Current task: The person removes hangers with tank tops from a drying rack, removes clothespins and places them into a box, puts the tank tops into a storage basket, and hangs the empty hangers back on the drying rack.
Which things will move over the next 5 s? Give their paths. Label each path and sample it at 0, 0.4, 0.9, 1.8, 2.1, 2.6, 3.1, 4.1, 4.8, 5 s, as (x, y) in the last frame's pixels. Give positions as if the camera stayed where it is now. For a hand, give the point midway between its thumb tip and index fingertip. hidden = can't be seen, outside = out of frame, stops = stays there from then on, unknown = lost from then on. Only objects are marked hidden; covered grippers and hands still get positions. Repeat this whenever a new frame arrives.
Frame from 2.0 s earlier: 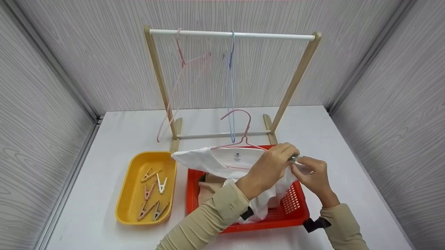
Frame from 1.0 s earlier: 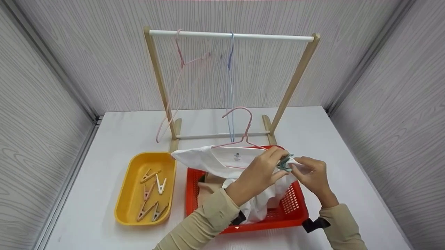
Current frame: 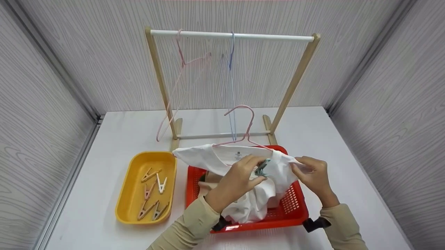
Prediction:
green clothespin: (261, 169) (245, 170) (227, 167) (202, 170) (190, 171) (168, 172) (149, 180) hidden hidden hidden
white tank top: (256, 189) (252, 183) (247, 180) stops
left hand: (263, 166) (247, 168) (228, 164) (201, 166) (191, 168) (169, 168) (150, 175) (134, 195) (143, 189) (148, 181)

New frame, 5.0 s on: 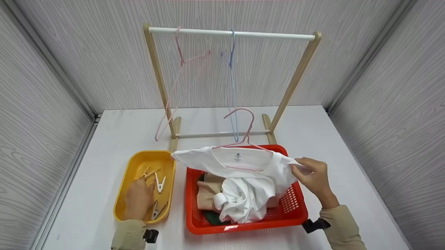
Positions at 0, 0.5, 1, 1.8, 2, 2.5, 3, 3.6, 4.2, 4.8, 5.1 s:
pink wire hanger: (245, 147) (245, 147) (245, 147) (243, 148) (242, 149) (242, 152) (237, 151) (235, 151) (240, 151) (237, 151) (235, 150)
left hand: (147, 181) (157, 161) (166, 153) (192, 152) (198, 152) (209, 152) (203, 150) (201, 150) (206, 151) (204, 151) (201, 151)
right hand: (288, 161) (288, 161) (288, 161) (287, 161) (286, 161) (285, 163) (297, 160) (308, 159) (295, 159) (300, 159) (303, 160)

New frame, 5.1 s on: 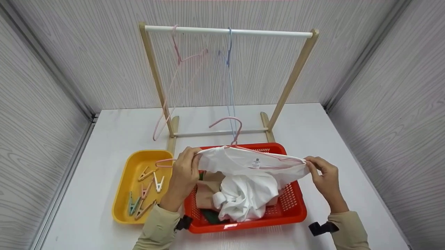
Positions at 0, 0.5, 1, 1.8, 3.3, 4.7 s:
pink wire hanger: (234, 149) (235, 146) (238, 149) (242, 154) (260, 154) (298, 145)
left hand: (199, 151) (204, 149) (206, 150) (209, 153) (199, 151) (195, 157)
right hand: (302, 158) (295, 161) (294, 161) (294, 159) (309, 165) (344, 163)

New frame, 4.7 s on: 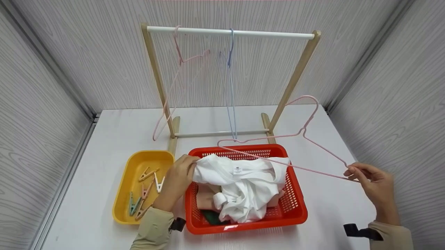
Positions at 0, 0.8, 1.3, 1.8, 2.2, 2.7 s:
pink wire hanger: (299, 147) (290, 144) (287, 136) (284, 124) (284, 108) (292, 86)
left hand: (196, 158) (225, 180) (225, 192) (218, 184) (212, 181) (209, 180)
right hand: (345, 165) (338, 163) (333, 158) (327, 151) (325, 139) (329, 122)

